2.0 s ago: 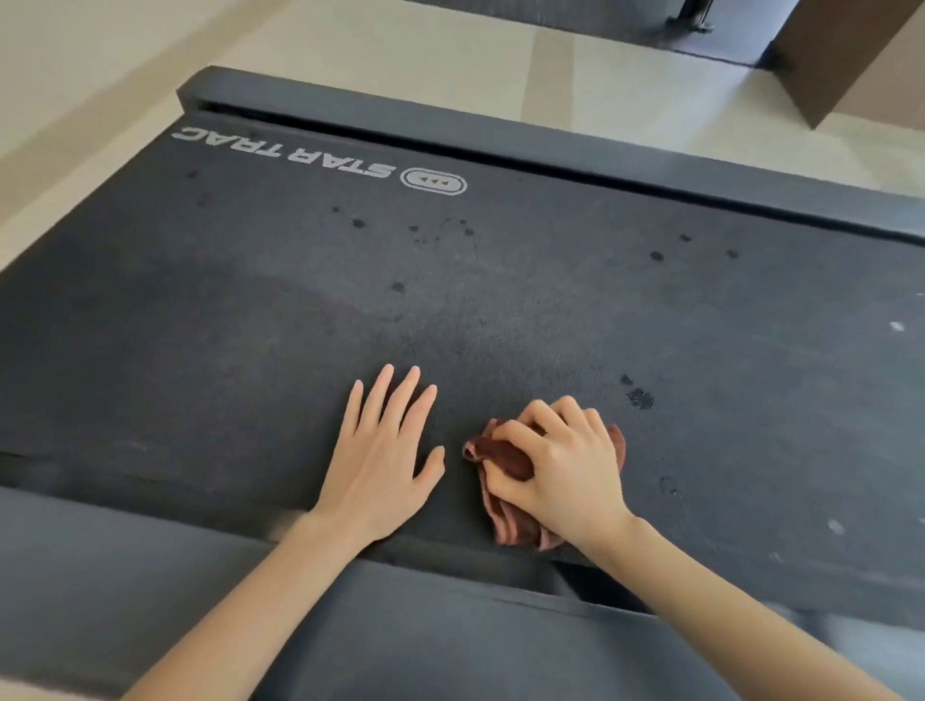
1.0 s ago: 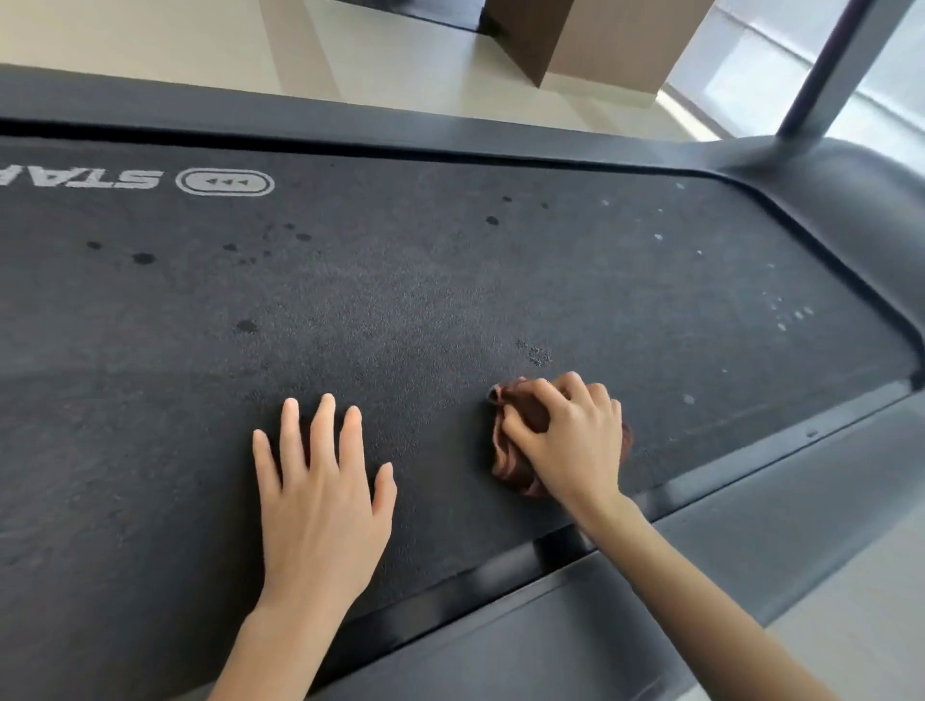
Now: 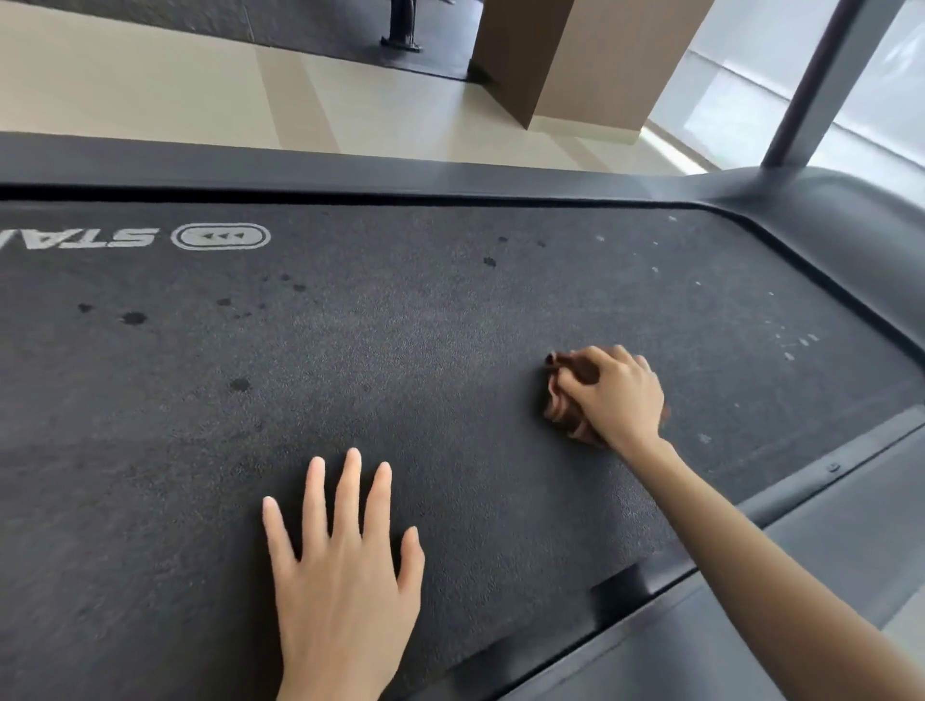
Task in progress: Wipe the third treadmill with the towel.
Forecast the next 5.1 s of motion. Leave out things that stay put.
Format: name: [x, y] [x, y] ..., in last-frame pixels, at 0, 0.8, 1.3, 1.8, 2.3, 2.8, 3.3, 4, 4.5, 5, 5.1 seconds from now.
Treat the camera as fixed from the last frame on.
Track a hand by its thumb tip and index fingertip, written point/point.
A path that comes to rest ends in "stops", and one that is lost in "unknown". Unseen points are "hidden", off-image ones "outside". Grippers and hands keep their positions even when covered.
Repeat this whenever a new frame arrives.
brown towel: [596, 399] [673, 451] [581, 521] [753, 429] [768, 429] [751, 469] [672, 409] [686, 394] [766, 461] [846, 419] [846, 424]
left hand: [405, 535]/[373, 480] [404, 540]/[370, 482] [469, 536]/[450, 469] [601, 470]/[556, 431] [617, 462]/[557, 428] [602, 471]/[556, 430] [583, 462]/[532, 423] [582, 460]/[537, 422] [653, 457]/[638, 411] [723, 440]/[689, 409] [727, 437]/[690, 407]
right hand: [557, 364]/[573, 357] [638, 412]/[662, 409] [551, 499]/[556, 470] [716, 399]/[724, 394] [739, 422]/[732, 400] [720, 457]/[718, 438] [649, 395]/[641, 378] [657, 376]/[658, 364] [738, 435]/[732, 426] [822, 400]/[827, 387] [821, 401]/[824, 395]

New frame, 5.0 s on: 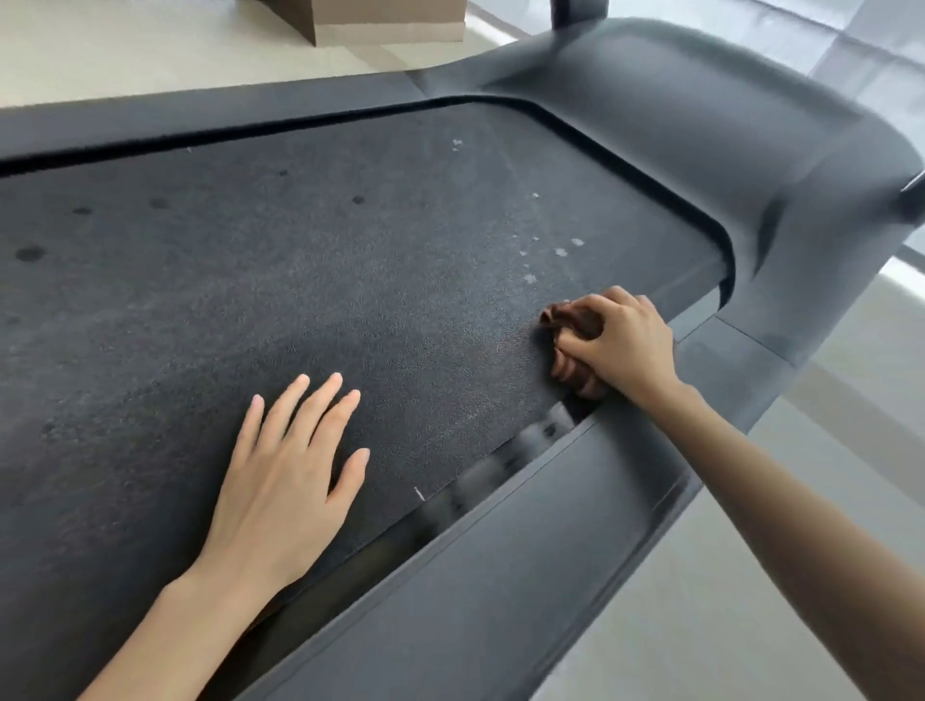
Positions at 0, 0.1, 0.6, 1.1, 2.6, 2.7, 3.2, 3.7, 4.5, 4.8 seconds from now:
brown towel: [593, 348] [589, 356] [533, 401] [624, 312] [567, 253] [533, 274] [530, 250] [502, 292] [583, 284] [504, 360]
left hand: [361, 450]/[349, 403] [366, 443]/[351, 399] [378, 440]/[352, 399] [475, 373]/[437, 338] [444, 382]/[398, 343] [446, 385]/[398, 343] [403, 360]/[345, 340] [359, 361]/[314, 340] [369, 368]/[317, 331] [369, 373]/[318, 336]
right hand: [561, 331]/[571, 310] [553, 335]/[566, 323] [499, 411]/[499, 373] [587, 291]/[605, 284] [536, 234]/[551, 230] [499, 256]/[512, 250] [495, 225]/[515, 224] [466, 274]/[476, 262] [550, 261]/[566, 251] [466, 345]/[479, 330]

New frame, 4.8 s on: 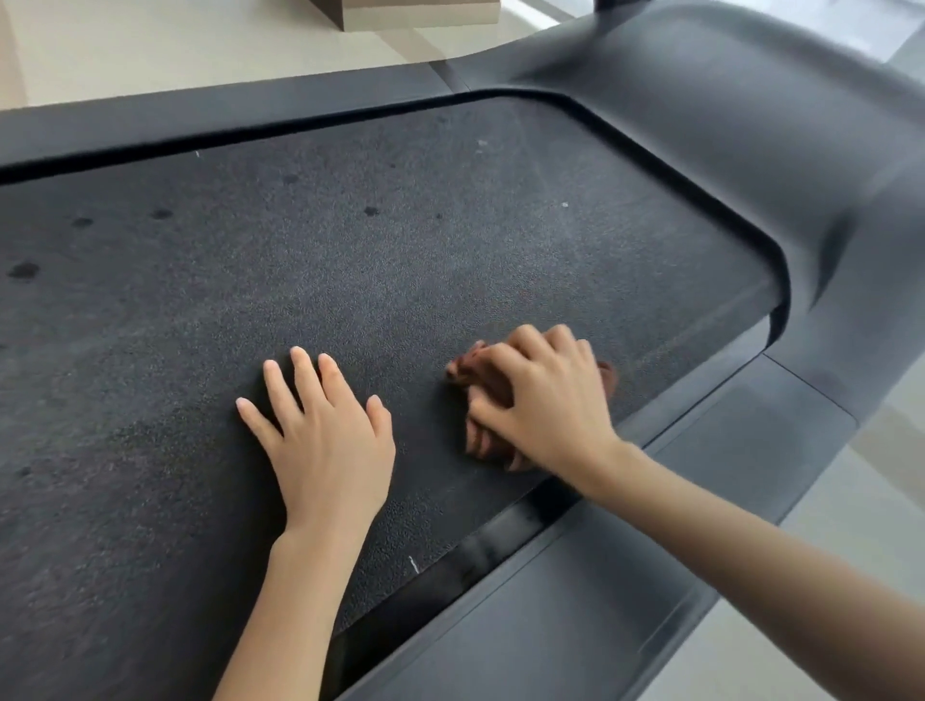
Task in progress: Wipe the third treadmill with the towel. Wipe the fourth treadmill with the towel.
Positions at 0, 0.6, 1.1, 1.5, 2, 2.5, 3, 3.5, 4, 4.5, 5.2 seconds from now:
brown towel: [517, 405] [685, 331] [703, 266] [690, 218] [485, 292] [160, 465] outside hidden hidden hidden hidden
left hand: [370, 410]/[317, 367] [591, 364]/[581, 307] [619, 329]/[607, 300] [617, 331]/[605, 303] [332, 436]/[304, 401] outside outside unknown
right hand: [476, 387]/[492, 367] [651, 300]/[671, 293] [674, 235]/[691, 236] [667, 192]/[683, 195] [448, 280]/[457, 273] [79, 488]/[115, 456] outside unknown

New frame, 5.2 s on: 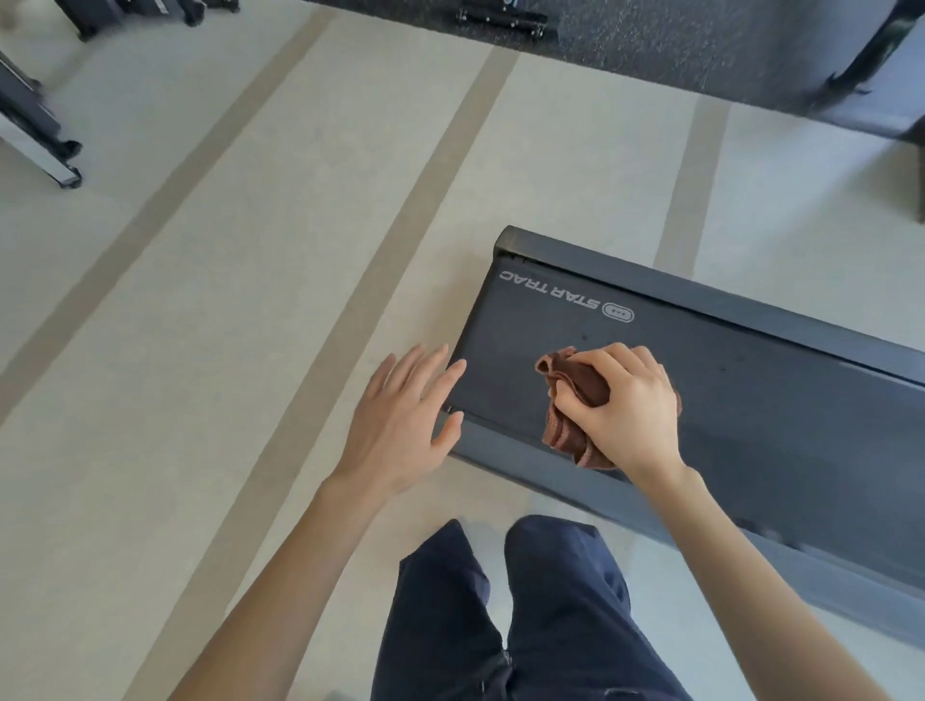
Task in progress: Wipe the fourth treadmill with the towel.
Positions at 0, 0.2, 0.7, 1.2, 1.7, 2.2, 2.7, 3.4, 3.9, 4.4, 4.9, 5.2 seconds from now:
brown towel: [596, 408] [543, 389] [451, 274] [380, 178] [311, 100] [375, 64] [421, 18] outside outside [563, 11] [543, 168] [528, 244]
left hand: [456, 408]/[455, 369] [404, 381]/[412, 342] [346, 255]/[366, 241] [319, 170]/[347, 169] [261, 66]/[295, 71] [343, 12]/[367, 28] outside outside outside [634, 20]/[631, 54] [597, 188]/[592, 201] [571, 264]/[565, 276]
right hand: [560, 380]/[568, 368] [510, 356]/[523, 348] [428, 244]/[448, 250] [365, 147]/[386, 160] [308, 73]/[329, 83] [382, 45]/[394, 49] outside/[445, 18] outside outside [585, 11]/[577, 38] [554, 179]/[545, 187] [537, 252]/[527, 261]

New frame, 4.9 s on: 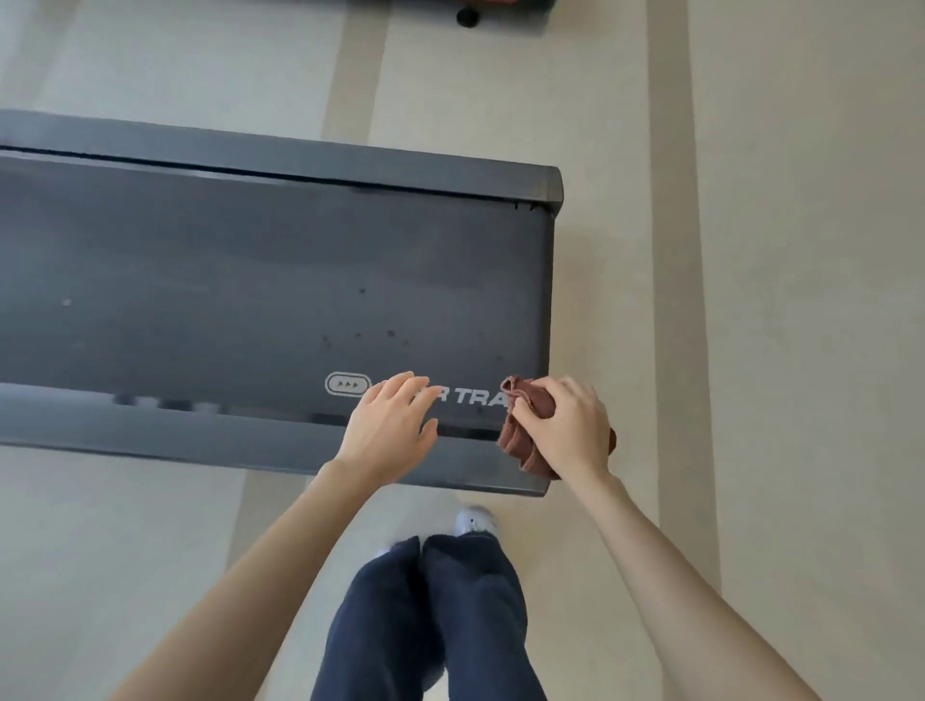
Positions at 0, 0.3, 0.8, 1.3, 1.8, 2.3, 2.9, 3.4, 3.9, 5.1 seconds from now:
brown towel: [546, 429] [507, 406] [490, 367] [503, 355] [507, 284] [493, 338] [442, 345] [420, 296] [433, 334] [410, 355]
left hand: [426, 424]/[430, 397] [428, 412]/[434, 387] [448, 371]/[450, 351] [448, 344]/[449, 320] [447, 343]/[448, 320] [448, 344]/[449, 322] [380, 371]/[368, 351] [367, 366]/[353, 347] [367, 365]/[352, 348] [368, 376]/[358, 357]
right hand: [518, 398]/[528, 392] [491, 385]/[500, 381] [473, 352]/[483, 347] [483, 340]/[494, 337] [488, 272]/[501, 268] [474, 327]/[484, 325] [423, 337]/[433, 332] [399, 291]/[412, 286] [414, 328]/[426, 324] [389, 351]/[400, 346]

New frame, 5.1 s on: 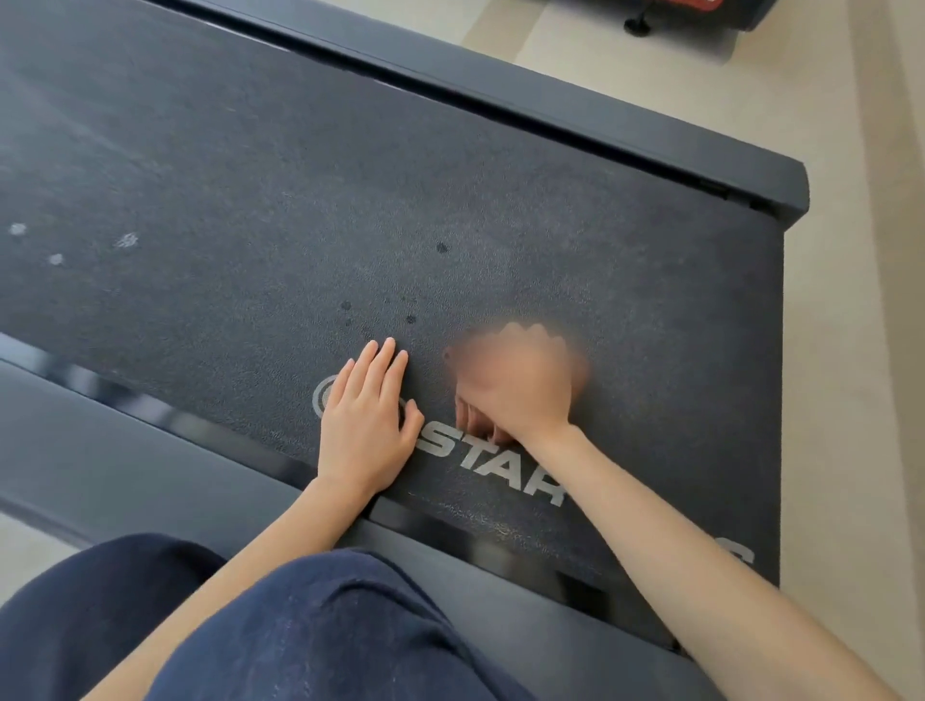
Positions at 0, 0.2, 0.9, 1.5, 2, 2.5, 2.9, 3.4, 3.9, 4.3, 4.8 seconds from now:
brown towel: [506, 384] [505, 381] [480, 334] [439, 427] [439, 344] [451, 271] [474, 252] [470, 273] [402, 236] [368, 406] [320, 265]
left hand: [408, 401]/[397, 361] [407, 402]/[396, 362] [360, 410]/[373, 375] [304, 359]/[302, 321] [302, 356]/[300, 321] [314, 322]/[309, 287] [312, 323]/[308, 287] [313, 322]/[306, 287] [314, 324]/[310, 289] [225, 345]/[227, 313] [219, 344]/[221, 307]
right hand: [467, 364]/[489, 360] [469, 361]/[494, 354] [437, 310]/[465, 299] [398, 400]/[421, 397] [391, 326]/[421, 311] [417, 248]/[438, 250] [438, 234]/[457, 232] [435, 255]/[455, 254] [366, 222]/[390, 214] [320, 407]/[341, 387] [271, 249]/[297, 233]

